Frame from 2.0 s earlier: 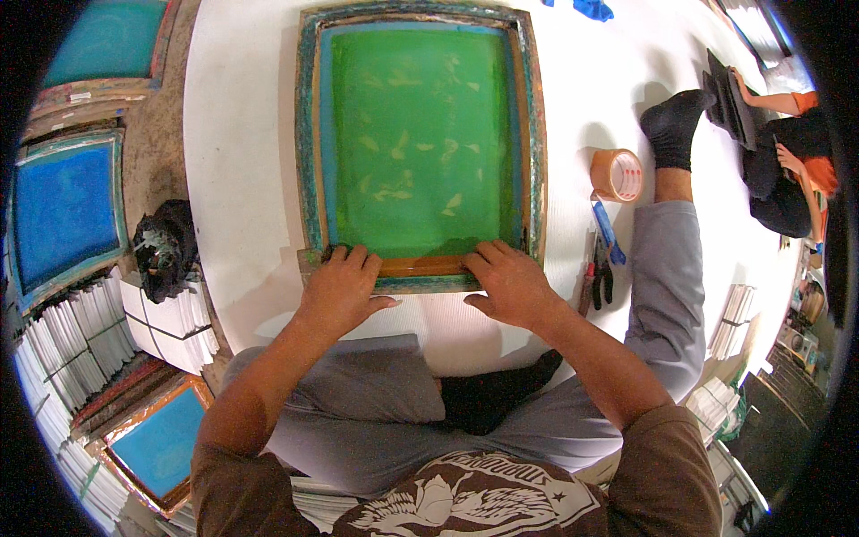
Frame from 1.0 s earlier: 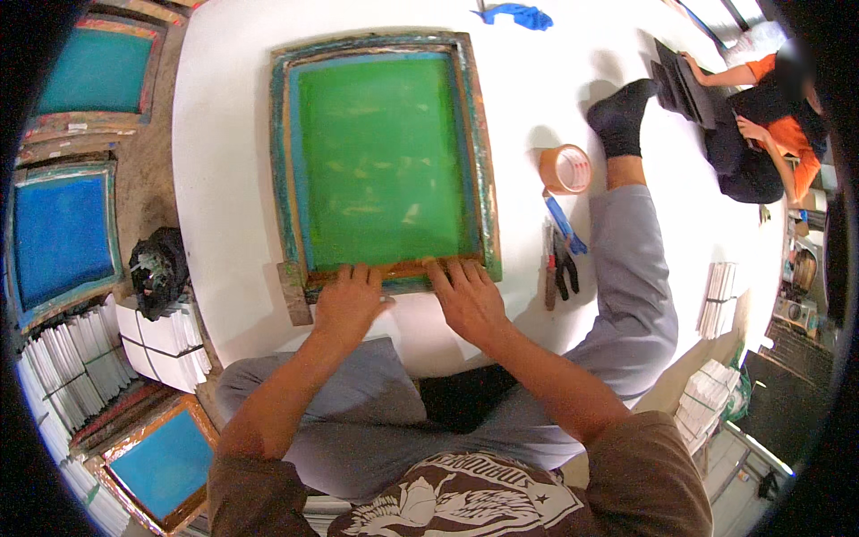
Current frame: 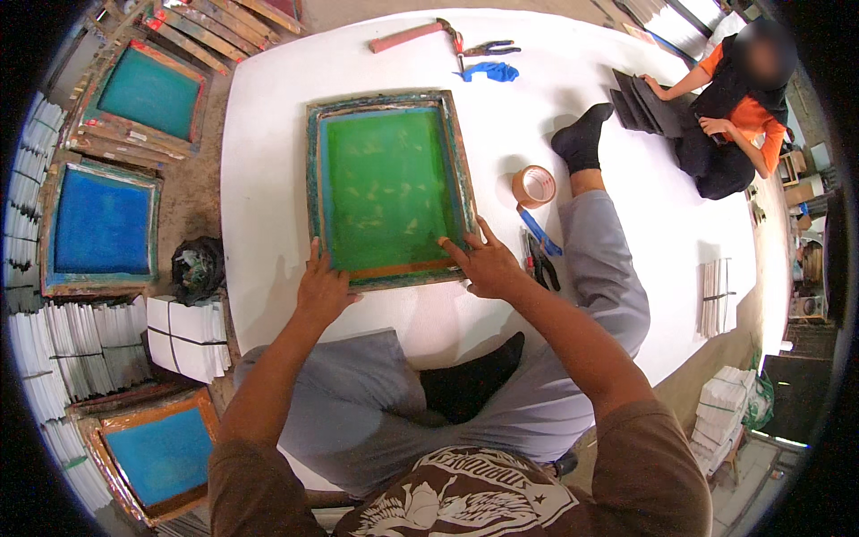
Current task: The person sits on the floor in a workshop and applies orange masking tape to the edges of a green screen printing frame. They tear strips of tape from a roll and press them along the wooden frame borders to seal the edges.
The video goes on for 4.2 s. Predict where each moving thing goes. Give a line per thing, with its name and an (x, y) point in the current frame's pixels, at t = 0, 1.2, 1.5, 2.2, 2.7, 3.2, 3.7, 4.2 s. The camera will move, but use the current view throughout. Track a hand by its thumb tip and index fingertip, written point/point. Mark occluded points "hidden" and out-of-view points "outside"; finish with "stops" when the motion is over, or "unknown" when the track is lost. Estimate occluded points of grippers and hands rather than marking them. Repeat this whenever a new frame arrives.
left hand: (359, 296)/(344, 265) (354, 303)/(317, 256) (356, 298)/(319, 256) (348, 296)/(311, 256) (354, 294)/(345, 265) (361, 288)/(349, 253) (397, 295)/(380, 269) (360, 310)/(348, 289)
right hand: (465, 283)/(438, 235) (348, 271)/(353, 267) (345, 274)/(352, 271) (421, 272)/(444, 264) (418, 276)/(439, 252) (435, 280)/(442, 244) (446, 292)/(432, 254) (492, 281)/(487, 229)

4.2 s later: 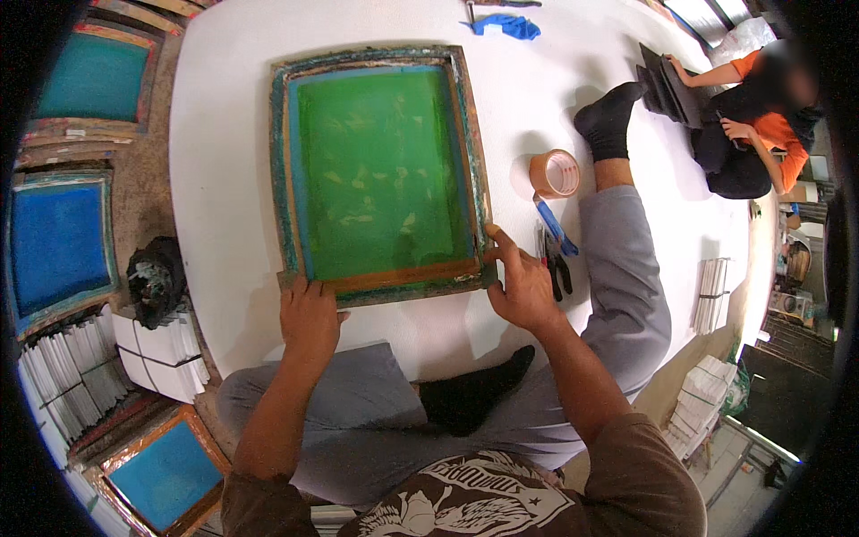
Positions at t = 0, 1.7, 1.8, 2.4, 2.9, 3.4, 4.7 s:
roll of orange-brown tape: (553, 173) (553, 173) (553, 173) (548, 167) (538, 166) (542, 170) (484, 299)
left hand: (344, 317)/(327, 293) (334, 304)/(330, 298) (335, 307)/(330, 300) (377, 282)/(344, 258) (515, 143)/(510, 135) (520, 151)/(512, 152) (393, 265)/(390, 269)
right hand: (497, 282)/(495, 224) (471, 300)/(460, 251) (461, 302)/(448, 255) (513, 204)/(529, 180) (522, 192)/(527, 182) (527, 193)/(531, 186) (465, 306)/(470, 272)

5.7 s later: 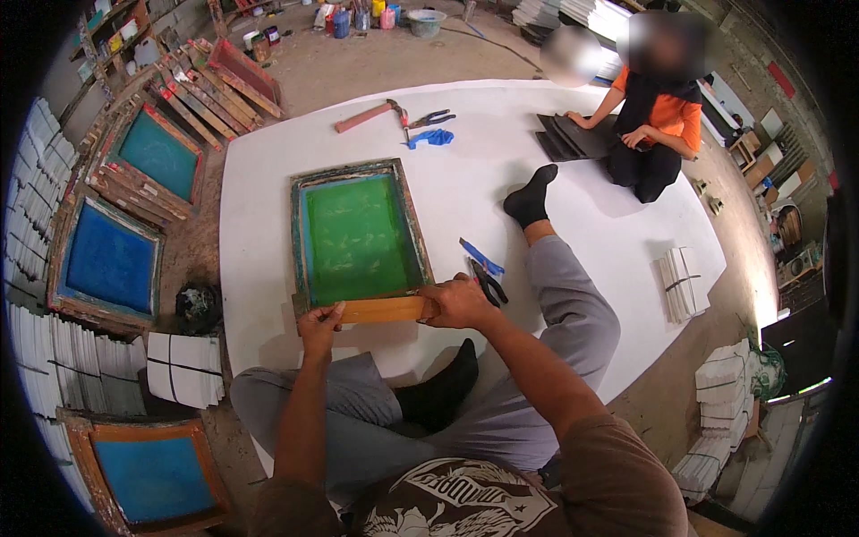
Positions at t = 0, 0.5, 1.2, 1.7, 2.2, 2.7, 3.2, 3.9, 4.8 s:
roll of orange-brown tape: (436, 306) (462, 295) (476, 298) (463, 285) (454, 284) (449, 284) (456, 280) stops
blue utility knife: (482, 256) (482, 256) (482, 256) (482, 256) (482, 256) (482, 256) (482, 256) (483, 251) (437, 294)
left hand: (342, 306)/(340, 311) (330, 307)/(327, 316) (322, 319)/(318, 326) (316, 313)/(309, 319) stops
right hand: (426, 321)/(423, 294) (452, 312)/(448, 286) (469, 322)/(467, 293) (457, 309)/(454, 292) (450, 299)/(446, 291) (446, 300)/(444, 285) (416, 327)/(423, 289) (483, 252)/(492, 250) (441, 302)/(440, 284)

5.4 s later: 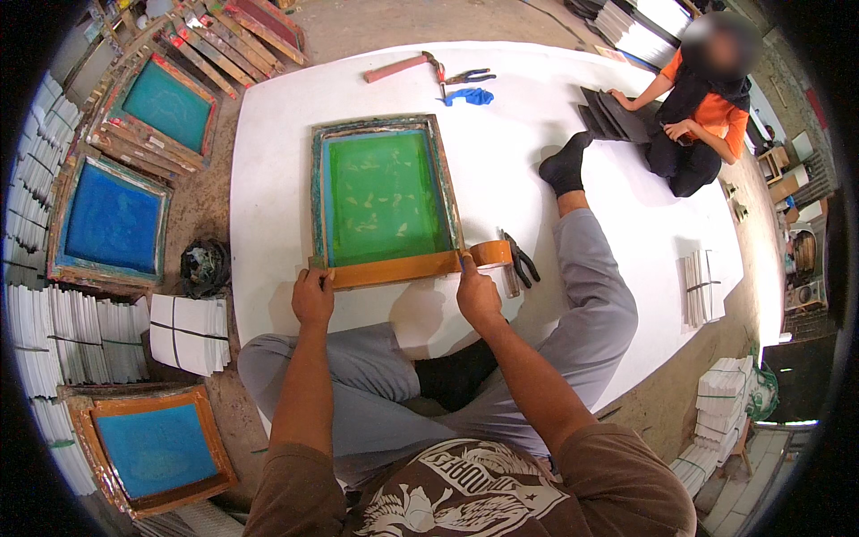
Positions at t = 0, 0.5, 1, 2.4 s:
blue utility knife: (464, 266) (463, 267) (462, 267) (508, 216)
right hand: (469, 278)/(469, 254) (467, 278)/(468, 256) (466, 288)/(468, 261) (511, 220)/(508, 206)

